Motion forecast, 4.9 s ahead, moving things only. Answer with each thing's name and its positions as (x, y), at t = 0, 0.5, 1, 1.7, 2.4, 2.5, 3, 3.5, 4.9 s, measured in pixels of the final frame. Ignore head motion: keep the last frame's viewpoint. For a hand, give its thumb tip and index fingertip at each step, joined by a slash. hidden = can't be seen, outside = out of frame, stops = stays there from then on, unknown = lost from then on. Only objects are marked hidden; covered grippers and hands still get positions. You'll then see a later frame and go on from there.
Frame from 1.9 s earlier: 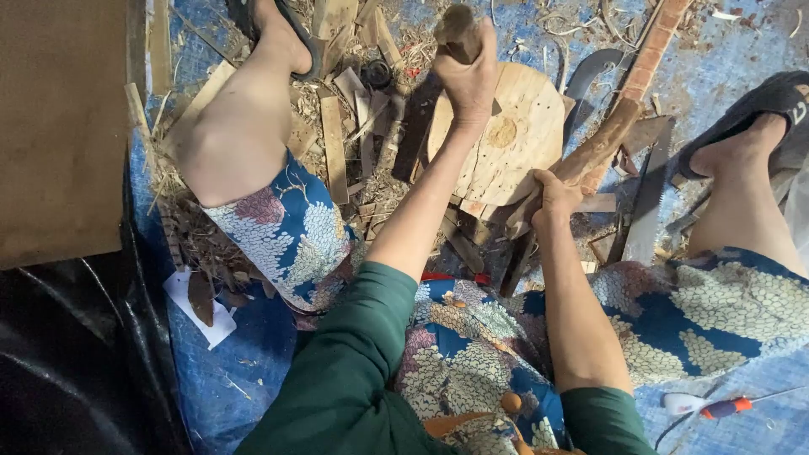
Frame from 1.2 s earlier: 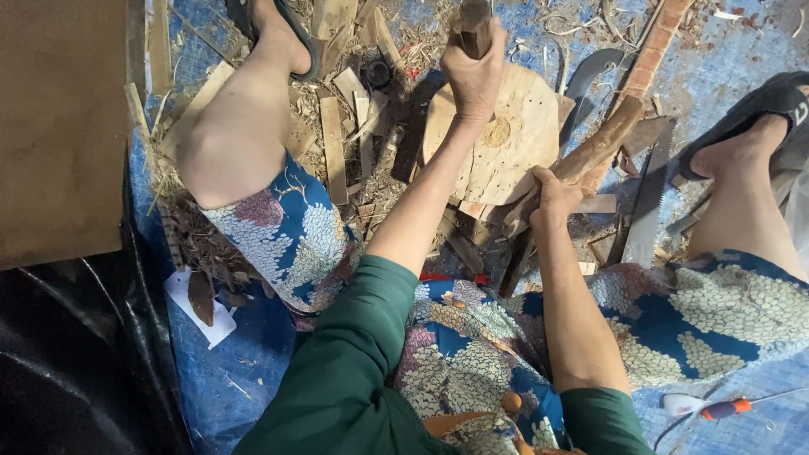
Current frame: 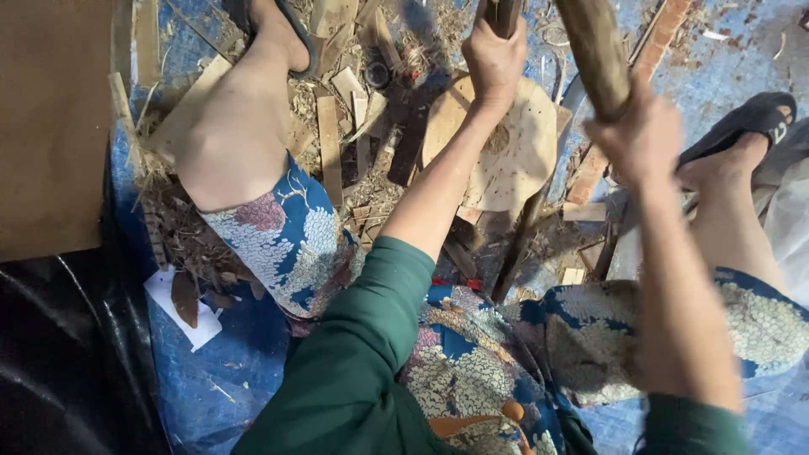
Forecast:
wooden-handled chisel: (499, 30) (508, 29) (508, 35) (491, 38) (481, 41) (484, 39) (479, 39) (463, 52) (458, 83)
wooden club mallet: (602, 66) (658, 15) (569, 29) (612, 14) (598, 14) (601, 4) (569, 30) (613, 176) (575, 196)
round wooden disc: (493, 139) (493, 139) (493, 139) (493, 139) (493, 139) (493, 139) (493, 139) (500, 159) (512, 148)
left hand: (521, 16)/(511, 10) (531, 21)/outside (540, 29)/(526, 17) (514, 29)/(504, 19) (499, 29)/(489, 20) (500, 32)/(496, 26) (499, 31)/(490, 23) (477, 36)/(468, 28) (475, 55)/(470, 59)
right hand: (598, 120)/(624, 94) (631, 54)/(642, 10) (604, 82)/(622, 39) (599, 52)/(600, 58) (574, 34)/(587, 43) outside/(571, 13) (566, 69)/(579, 44) (578, 188)/(588, 186) (548, 190)/(549, 191)

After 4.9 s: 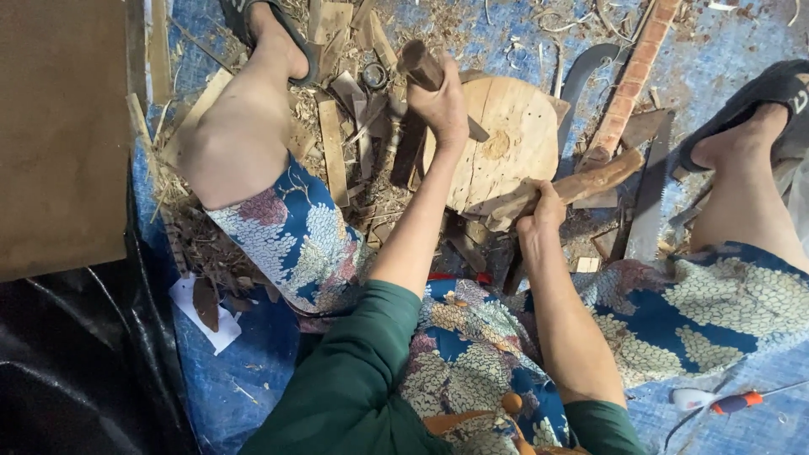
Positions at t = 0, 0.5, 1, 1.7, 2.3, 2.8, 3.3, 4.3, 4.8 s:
wooden-handled chisel: (435, 83) (415, 76) (446, 85) (435, 83) (415, 82) (434, 71) (467, 49) (482, 39) (485, 39)
round wooden disc: (492, 144) (492, 146) (483, 146) (483, 146) (476, 150) (487, 141) (480, 143) (474, 149) (474, 149)
left hand: (448, 55)/(444, 59) (428, 44)/(424, 46) (467, 60)/(462, 65) (452, 55)/(452, 65) (429, 51)/(432, 67) (454, 42)/(455, 60) (490, 25)/(490, 51) (511, 20)/(507, 42) (513, 20)/(507, 43)

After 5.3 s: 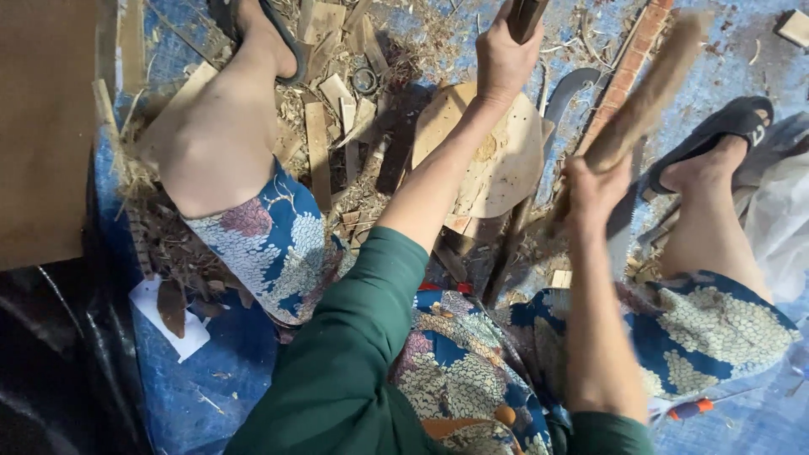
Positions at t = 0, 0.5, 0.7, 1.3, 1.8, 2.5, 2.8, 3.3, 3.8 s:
wooden-handled chisel: (520, 35) (523, 35) (523, 36) (514, 42) (523, 37) (505, 32) (486, 25) (431, 59) (444, 74)
wooden club mallet: (624, 126) (624, 42) (714, 2) (625, 20) (682, 9) (583, 167) (572, 175) (575, 180) (572, 186)
left hand: (540, 23)/(530, 2) (545, 30)/(535, 18) (542, 32)/(537, 23) (536, 34)/(526, 25) (545, 34)/(533, 17) (525, 24)/(514, 6) (500, 9)/(496, 9) (445, 32)/(445, 37) (466, 47)/(464, 58)
right hand: (570, 165)/(604, 143) (636, 105)/(659, 49) (665, 21)/outside (634, 72)/(650, 28) (637, 33)/(658, 14) (545, 181)/(564, 181) (535, 183)/(556, 183) (541, 184)/(546, 190) (543, 185)/(543, 191)

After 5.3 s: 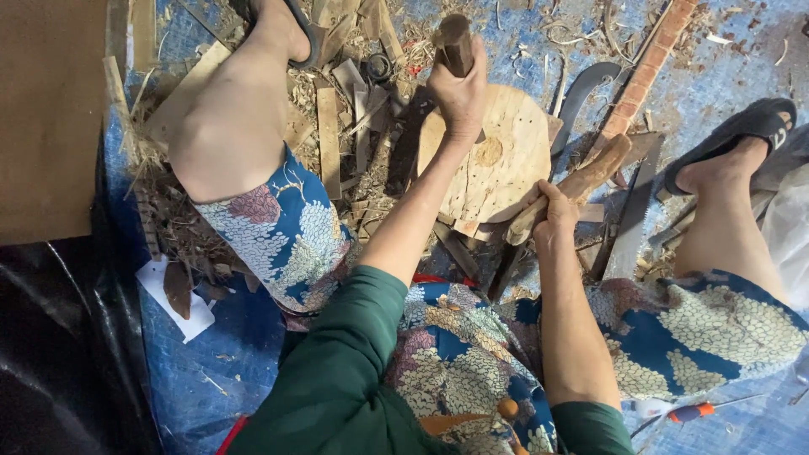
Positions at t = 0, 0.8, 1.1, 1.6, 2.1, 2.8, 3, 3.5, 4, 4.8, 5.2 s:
wooden-handled chisel: (460, 67) (465, 59) (467, 66) (481, 75) (490, 80) (501, 78) (483, 72) (431, 83) (407, 86) (435, 91) (440, 95)
wooden club mallet: (575, 185) (630, 140) (591, 55) (532, 46) (534, 47) (536, 63) (605, 85) (577, 190) (561, 200) stops
left hand: (481, 43)/(479, 57) (482, 38)/(474, 37) (488, 50)/(475, 44) (507, 65)/(492, 53) (511, 69)/(494, 55) (533, 71)/(516, 52) (503, 63)/(490, 50) (437, 61)/(433, 63) (405, 49)/(407, 56) (449, 63)/(450, 79) (458, 67)/(457, 83)
right hand: (546, 182)/(543, 187) (575, 170)/(620, 158) (620, 118)/(637, 53) (588, 97)/(597, 72) (589, 82)/(615, 73) (578, 127)/(598, 93) (560, 138)/(608, 98) (541, 198)/(554, 201) (532, 199)/(536, 206) stops

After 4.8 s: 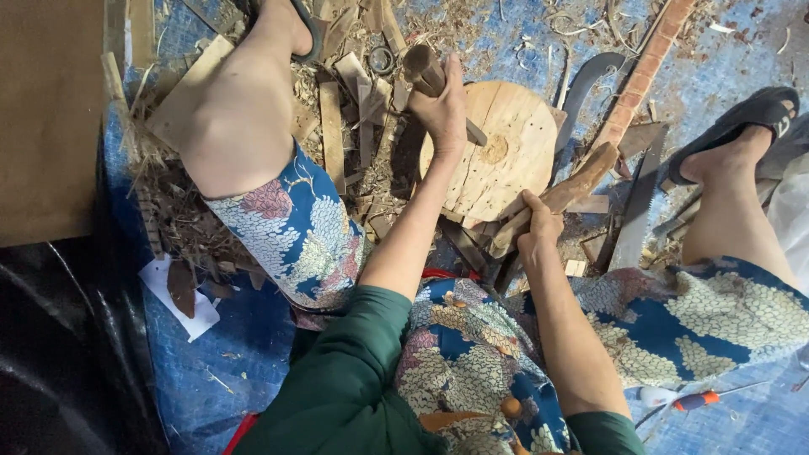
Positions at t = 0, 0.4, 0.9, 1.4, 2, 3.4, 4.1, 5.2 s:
wooden-handled chisel: (439, 88) (444, 92) (452, 103) (450, 102) (460, 105) (487, 116) (457, 91) (426, 80)
wooden club mallet: (561, 196) (561, 196) (582, 175) (579, 181) (586, 146) (520, 91) (614, 170) (566, 181)
left hand: (453, 59)/(455, 76) (463, 63)/(462, 79) (474, 76)/(472, 83) (472, 75)/(469, 88) (483, 79)/(480, 84) (516, 104)/(503, 88) (475, 74)/(471, 77) (433, 47)/(440, 67)
right hand: (531, 194)/(540, 203) (532, 193)/(541, 201) (544, 192)/(566, 188) (542, 194)/(559, 194) (547, 170)/(581, 163) (572, 119)/(584, 99) (579, 187)/(596, 179) (538, 184)/(549, 188)

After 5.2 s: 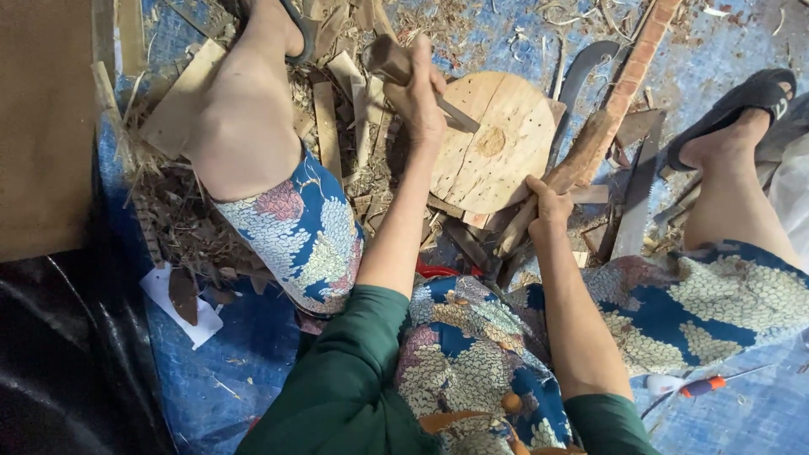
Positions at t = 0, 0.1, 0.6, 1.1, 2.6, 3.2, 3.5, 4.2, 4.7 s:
wooden-handled chisel: (415, 81) (425, 79) (459, 72) (473, 65) (482, 64) (488, 63) (507, 64) (503, 71) (506, 73)
wooden club mallet: (562, 177) (563, 174) (563, 174) (559, 174) (557, 175) (601, 139) (692, 43) (677, 28) (541, 58)
left hand: (420, 48)/(428, 67) (441, 48)/(445, 70) (486, 49)/(485, 74) (505, 45)/(494, 71) (518, 47)/(510, 60) (519, 49)/(512, 52) (533, 57)/(531, 42) (528, 66)/(520, 58) (530, 71)/(526, 46)
right hand: (534, 180)/(546, 184) (533, 180)/(545, 184) (533, 179)/(546, 183) (531, 179)/(540, 184) (529, 180)/(538, 182) (555, 169)/(594, 154) (624, 64)/outside (627, 60)/(656, 5) (561, 118)/(585, 83)

